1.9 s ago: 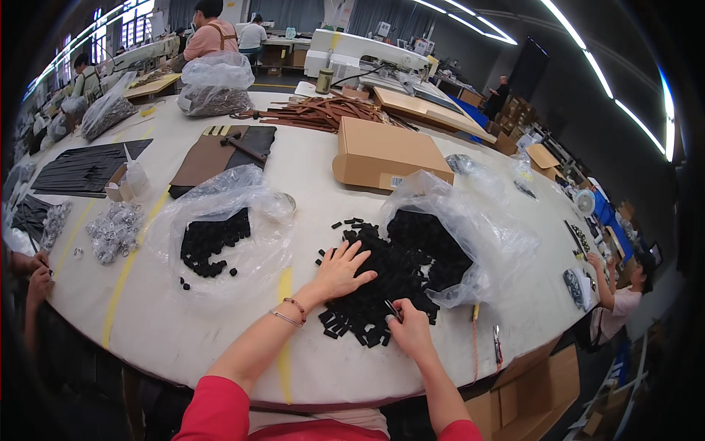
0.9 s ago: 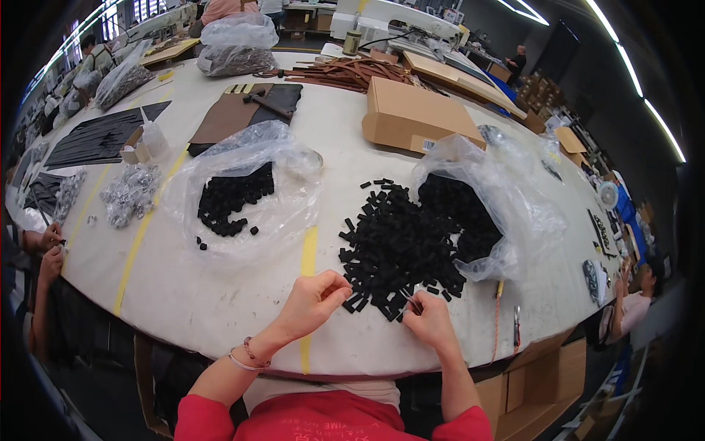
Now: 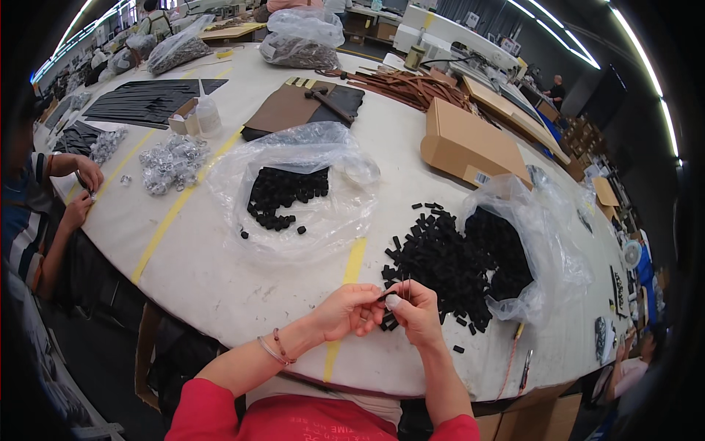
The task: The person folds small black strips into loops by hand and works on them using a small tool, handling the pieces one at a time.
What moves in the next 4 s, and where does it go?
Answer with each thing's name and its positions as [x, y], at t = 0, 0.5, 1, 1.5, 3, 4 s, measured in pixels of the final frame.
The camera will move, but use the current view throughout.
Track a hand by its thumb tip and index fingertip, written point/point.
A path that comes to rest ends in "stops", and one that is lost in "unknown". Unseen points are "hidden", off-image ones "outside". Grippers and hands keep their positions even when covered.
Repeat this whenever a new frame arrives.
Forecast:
metal tweezers: [402, 293] [403, 296] [401, 297] [399, 301] [396, 306] [388, 302]
small black strip: [387, 294] [385, 293] [385, 294] [384, 301] [380, 319] [369, 298]
left hand: [378, 292]/[379, 303] [377, 291]/[376, 301] [379, 296]/[377, 306] [380, 305]/[375, 305] [376, 317]/[376, 316] [364, 299]/[370, 294]
right hand: [389, 298]/[389, 293] [389, 298]/[387, 295] [389, 302]/[389, 300] [388, 303]/[391, 304] [387, 318]/[390, 315] [383, 304]/[383, 305]

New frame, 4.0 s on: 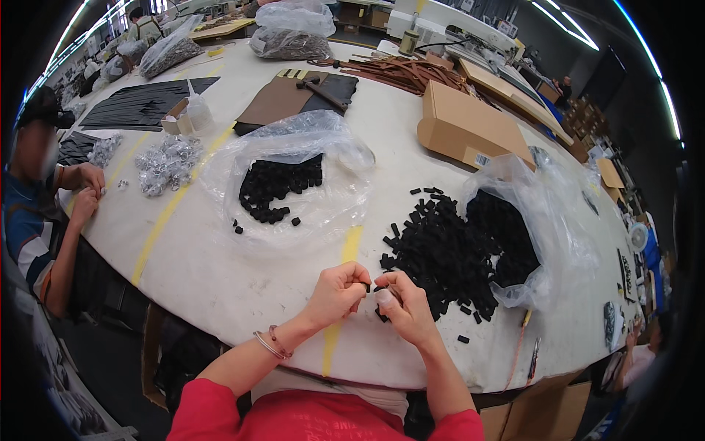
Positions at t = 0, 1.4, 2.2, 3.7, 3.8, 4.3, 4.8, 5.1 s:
metal tweezers: [387, 291] [380, 286] [376, 299] [368, 314] [369, 309] [469, 328] [396, 310] [386, 315]
small black strip: [367, 288] [368, 279] [366, 293] [357, 304] [352, 299] hidden hidden hidden
left hand: [362, 288]/[368, 283] [362, 277]/[370, 272] [361, 289]/[371, 289] [344, 301]/[357, 315] [337, 292]/[349, 304] [320, 254]/[335, 260] [364, 318]/[366, 318] [357, 315]/[361, 316]
right hand: [381, 293]/[381, 294] [386, 289]/[376, 293] [383, 305]/[371, 302] [367, 321]/[367, 307] [375, 322]/[375, 307] [460, 338]/[464, 333] [379, 321]/[375, 316] [370, 325]/[368, 319]

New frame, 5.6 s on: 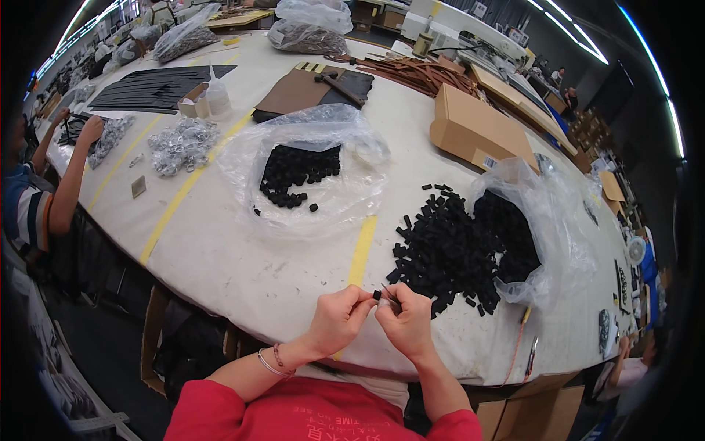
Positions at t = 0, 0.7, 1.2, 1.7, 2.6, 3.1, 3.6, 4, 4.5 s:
metal tweezers: [392, 299] [403, 303] [390, 296] [384, 294] [370, 299] [370, 310] [372, 284] [380, 291] [389, 293]
small black strip: [377, 294] [367, 303] [369, 311] [365, 304] [359, 292] [361, 303] [365, 279] [369, 286] [349, 257]
left hand: [372, 304]/[367, 301] [364, 304]/[366, 303] [363, 309]/[363, 310] [363, 298]/[363, 297] [353, 293]/[365, 291] [357, 300]/[367, 301] [353, 285]/[361, 277] [357, 280]/[370, 296] [337, 253]/[343, 264]
right hand: [384, 301]/[386, 298] [375, 304]/[377, 299] [375, 306]/[374, 302] [372, 295]/[376, 293] [376, 306]/[371, 302] [375, 313]/[369, 311] [377, 284]/[377, 283] [385, 296]/[382, 282] [383, 294]/[385, 285]

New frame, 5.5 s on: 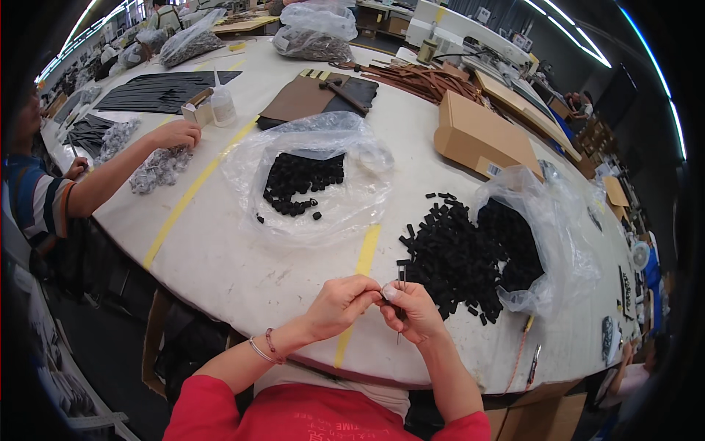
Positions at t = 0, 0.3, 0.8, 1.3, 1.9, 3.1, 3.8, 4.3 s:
metal tweezers: [401, 295] [404, 291] [398, 297] [387, 313] [383, 307] [375, 296] [357, 315] [370, 307]
small black strip: [383, 298] [376, 285] [378, 292] [378, 299] [367, 300] [356, 297] [353, 293] [361, 299]
left hand: [377, 297]/[381, 289] [365, 283]/[368, 296] [369, 292]/[371, 301] [375, 294]/[373, 302] [364, 299]/[365, 300] [355, 298]/[353, 296] [346, 291]/[357, 289] [356, 299]/[366, 295]
right hand: [385, 290]/[382, 297] [384, 293]/[382, 287] [382, 299]/[383, 297] [383, 303]/[386, 299] [371, 304]/[377, 297] [368, 302]/[372, 295] [367, 314]/[362, 314] [378, 307]/[373, 309]

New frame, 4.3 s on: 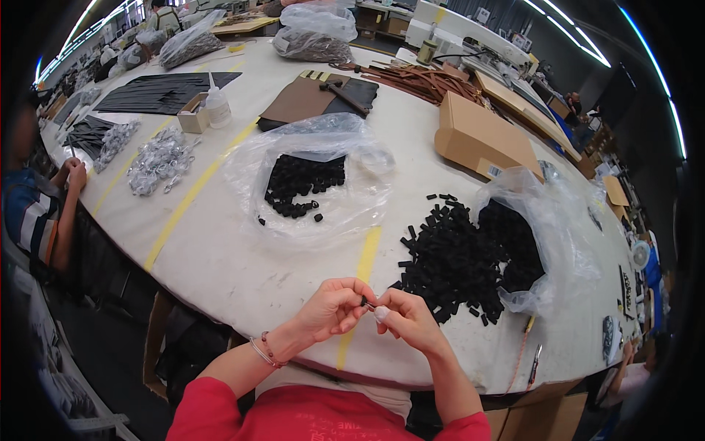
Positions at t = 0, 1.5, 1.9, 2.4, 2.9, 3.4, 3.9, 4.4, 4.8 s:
metal tweezers: [372, 309] [374, 302] [372, 314] [391, 285] [378, 299] [407, 241] [417, 258] [407, 265] [399, 290]
small black strip: [363, 301] [361, 294] [365, 306] [385, 275] [370, 291] hidden hidden hidden hidden
small black strip: hidden hidden hidden hidden hidden hidden [389, 268] [389, 273] [378, 294]
left hand: [358, 300]/[369, 297] [356, 296]/[367, 290] [360, 304]/[370, 304] [371, 302]/[379, 302] [359, 285]/[367, 297] [319, 214]/[334, 221] [363, 273]/[368, 271] [361, 275]/[366, 273] [374, 288]/[381, 287]
right hand: [380, 309]/[375, 311] [383, 309]/[379, 307] [379, 315]/[376, 314] [389, 286]/[391, 283] [378, 303]/[378, 294] [411, 248]/[415, 242] [410, 261]/[413, 257] [392, 279]/[393, 275] [384, 295]/[383, 293]

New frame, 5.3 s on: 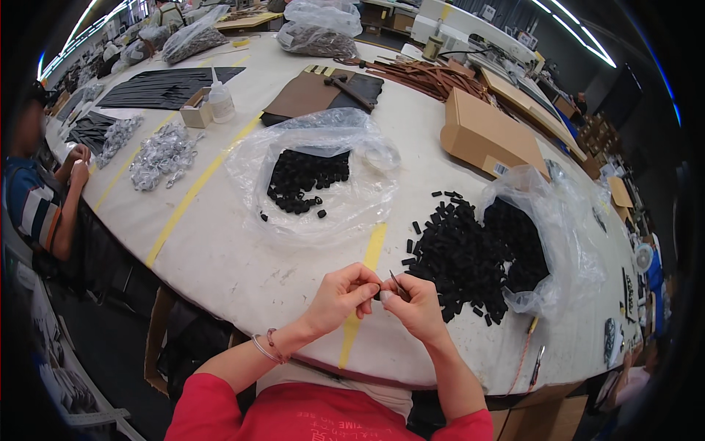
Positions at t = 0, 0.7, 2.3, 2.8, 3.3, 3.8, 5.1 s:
metal tweezers: [399, 286] [380, 313] [391, 291] [381, 289] [371, 303] [371, 311] [417, 248]
small black strip: [378, 294] [377, 304] [375, 298] [363, 286] [362, 294] [365, 304] hidden
left hand: [377, 288]/[379, 289] [373, 291]/[374, 297] [367, 302]/[367, 297] [359, 286]/[367, 281] [356, 294]/[367, 292] [361, 299]/[371, 300] [309, 211]/[321, 218]
right hand: [385, 294]/[382, 291] [383, 303]/[386, 297] [379, 303]/[383, 301] [380, 300]/[385, 296] [377, 307]/[372, 304] [376, 314]/[375, 317] [414, 251]/[419, 246]

